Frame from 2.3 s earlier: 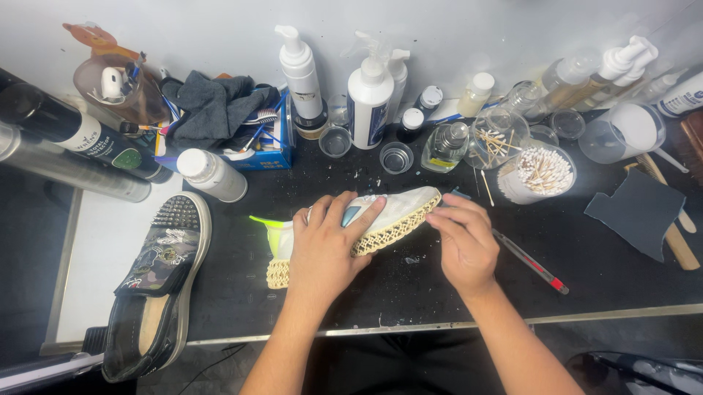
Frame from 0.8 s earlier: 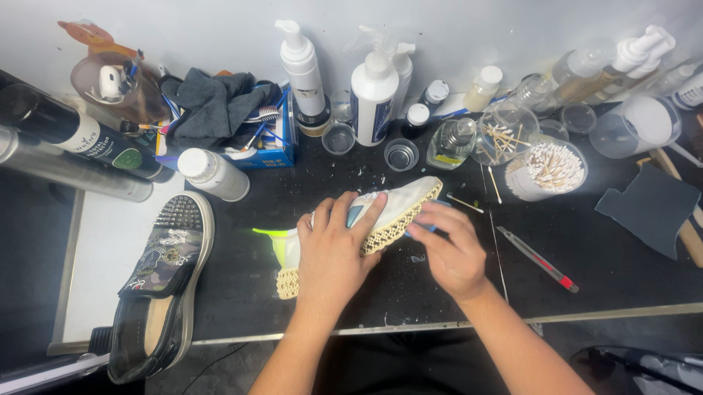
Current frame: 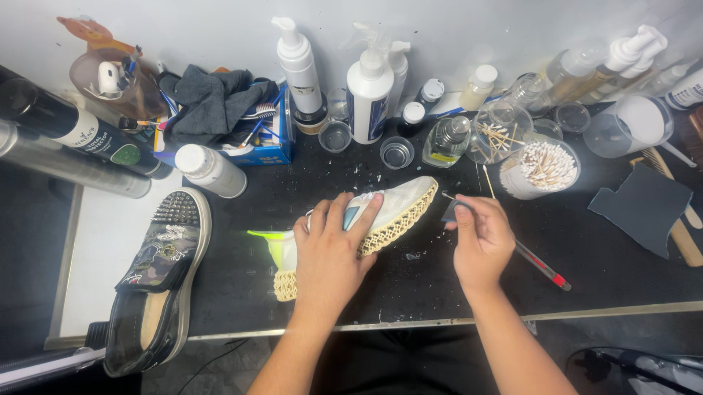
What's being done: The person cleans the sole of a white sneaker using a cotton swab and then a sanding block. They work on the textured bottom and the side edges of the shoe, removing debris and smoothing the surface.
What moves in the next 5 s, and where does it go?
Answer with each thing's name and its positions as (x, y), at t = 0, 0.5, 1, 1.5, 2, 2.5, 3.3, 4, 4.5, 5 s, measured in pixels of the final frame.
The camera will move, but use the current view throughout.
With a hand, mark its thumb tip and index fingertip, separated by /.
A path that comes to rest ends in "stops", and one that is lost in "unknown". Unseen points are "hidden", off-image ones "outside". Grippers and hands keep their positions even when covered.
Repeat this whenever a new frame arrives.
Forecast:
white sneaker with lattice sole: (351, 233) (358, 240) (354, 231) (355, 214) (339, 227) (334, 249) stops
gray and blue sanding block: (453, 212) (428, 230) (420, 274) (449, 253) (448, 256) (452, 246) (431, 221) (430, 210) stops
left hand: (371, 257)/(378, 194) (382, 263)/(383, 202) (381, 255)/(372, 194) (354, 260)/(343, 183) (344, 246)/(360, 218) (381, 282)/(381, 241) (392, 261)/(388, 201) (391, 262)/(391, 206) (389, 268)/(394, 212) (389, 270)/(395, 215)
right hand: (458, 205)/(460, 199) (435, 217)/(439, 222) (427, 256)/(428, 255) (462, 245)/(461, 240) (456, 250)/(453, 242) (455, 235)/(450, 230) (430, 213)/(427, 204) stops

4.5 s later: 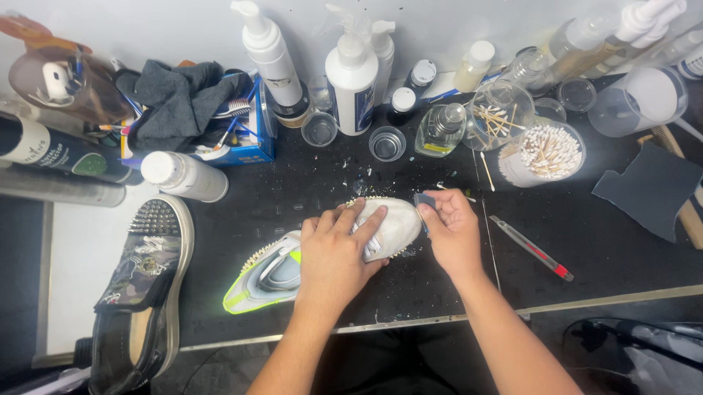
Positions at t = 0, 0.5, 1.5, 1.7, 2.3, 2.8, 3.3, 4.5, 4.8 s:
gray and blue sanding block: (424, 204) (421, 200) (417, 200) (423, 212) (434, 217) (430, 212) (423, 201) (433, 215) (433, 218)
right hand: (422, 203)/(426, 193) (421, 204)/(423, 194) (417, 204)/(420, 195) (418, 210)/(422, 202) (433, 219)/(433, 218) (424, 210)/(427, 213) (425, 211)/(426, 216) (432, 216)/(429, 216) (432, 219)/(428, 219)

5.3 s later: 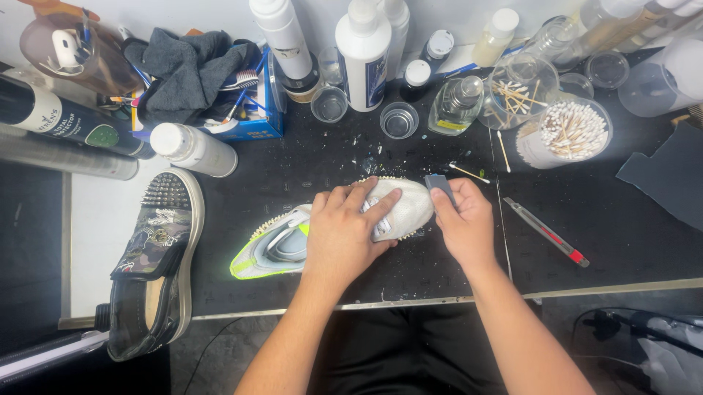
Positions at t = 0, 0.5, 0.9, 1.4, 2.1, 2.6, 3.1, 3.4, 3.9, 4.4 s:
gray and blue sanding block: (437, 189) (441, 198) (439, 194) (433, 169) (437, 177) (437, 176) (429, 167) (432, 174) (436, 177) (439, 184)
right hand: (436, 196)/(436, 198) (435, 193)/(435, 194) (434, 193)/(434, 195) (433, 170)/(431, 175) (435, 181)/(434, 182) (434, 178)/(432, 178) (429, 172)/(429, 179) (431, 178)/(431, 181) (433, 182)/(434, 184) (435, 186)/(433, 186)

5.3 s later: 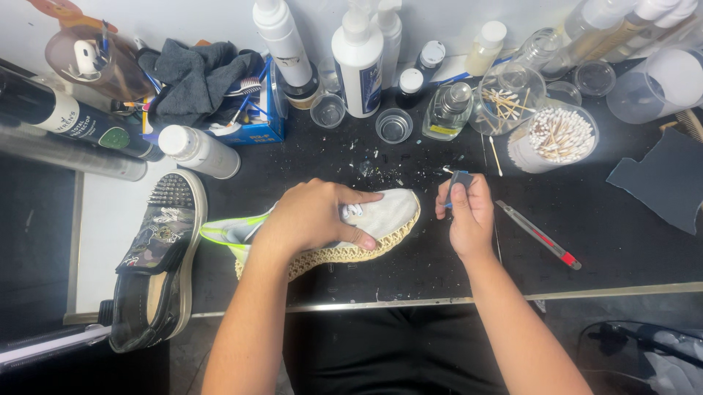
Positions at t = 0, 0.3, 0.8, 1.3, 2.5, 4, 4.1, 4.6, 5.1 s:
gray and blue sanding block: (458, 185) (443, 192) (435, 201) (439, 210) (433, 206) (431, 195) (440, 198) (430, 195) (433, 174)
left hand: (369, 255)/(376, 198) (363, 240)/(379, 189) (364, 236)/(382, 189) (357, 230)/(393, 190) (395, 234)/(400, 183) (395, 231)/(387, 181) (392, 226)/(385, 176) (379, 231)/(385, 174) (378, 223)/(385, 169)
right hand: (457, 186)/(454, 189) (442, 194)/(440, 192) (434, 201)/(435, 192) (440, 199)/(437, 197) (434, 196)/(434, 196) (431, 190)/(435, 183) (438, 192)/(443, 186) (426, 203)/(429, 194) (419, 195)/(420, 181)

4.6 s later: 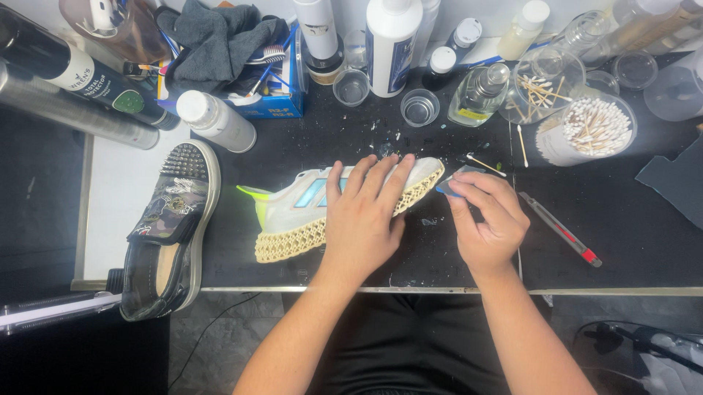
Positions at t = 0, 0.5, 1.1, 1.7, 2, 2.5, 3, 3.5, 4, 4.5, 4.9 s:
white sneaker with lattice sole: (343, 206) (346, 210) (345, 208) (344, 208) (344, 208) (345, 207) (346, 206) (345, 205) (332, 223) (346, 197) (347, 197)
gray and blue sanding block: (455, 182) (459, 160) (459, 164) (446, 176) (448, 165) (453, 159) (456, 155) (445, 166) (468, 180) (425, 203) (420, 193)
left hand: (397, 218)/(409, 157) (396, 209)/(410, 152) (394, 208)/(405, 157) (397, 209)/(405, 158) (396, 203)/(402, 153) (395, 204)/(403, 155) (394, 206)/(404, 155) (398, 202)/(402, 149) (359, 246)/(345, 164) (388, 196)/(357, 146) (385, 194)/(361, 151)
right hand: (450, 190)/(454, 181) (443, 181)/(445, 167) (437, 184)/(437, 174) (432, 194)/(424, 191) (431, 185)/(424, 181) (437, 181)/(429, 177) (441, 178)/(432, 176) (427, 187)/(416, 186) (464, 183)/(474, 174) (429, 196)/(427, 196) (419, 186)/(419, 188)

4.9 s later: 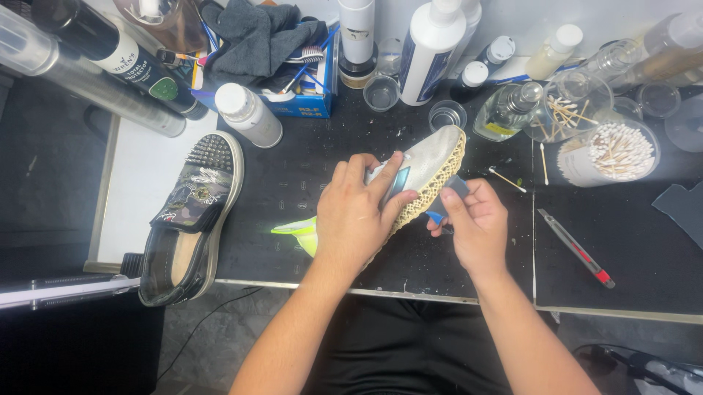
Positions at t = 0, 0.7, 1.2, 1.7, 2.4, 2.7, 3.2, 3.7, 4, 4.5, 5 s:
gray and blue sanding block: (446, 200) (422, 221) (424, 215) (422, 214) (435, 200) (423, 213) (432, 206) (441, 196) (429, 206) (443, 186) (409, 214)
left hand: (417, 197)/(397, 154) (417, 193)/(401, 155) (419, 192)/(403, 153) (417, 194)/(403, 154) (416, 194)/(402, 155) (417, 197)/(404, 155) (418, 197)/(406, 156) (417, 197)/(406, 156) (418, 195)/(407, 154) (419, 195)/(406, 152) (420, 186)/(410, 146)
right hand: (446, 193)/(445, 195) (422, 212)/(429, 218) (426, 205)/(432, 216) (426, 207)/(433, 219) (439, 193)/(445, 206) (428, 202)/(435, 216) (440, 196)/(429, 202) (443, 189)/(432, 200) (433, 195)/(424, 202) (448, 180)/(438, 190) (419, 200)/(412, 207)

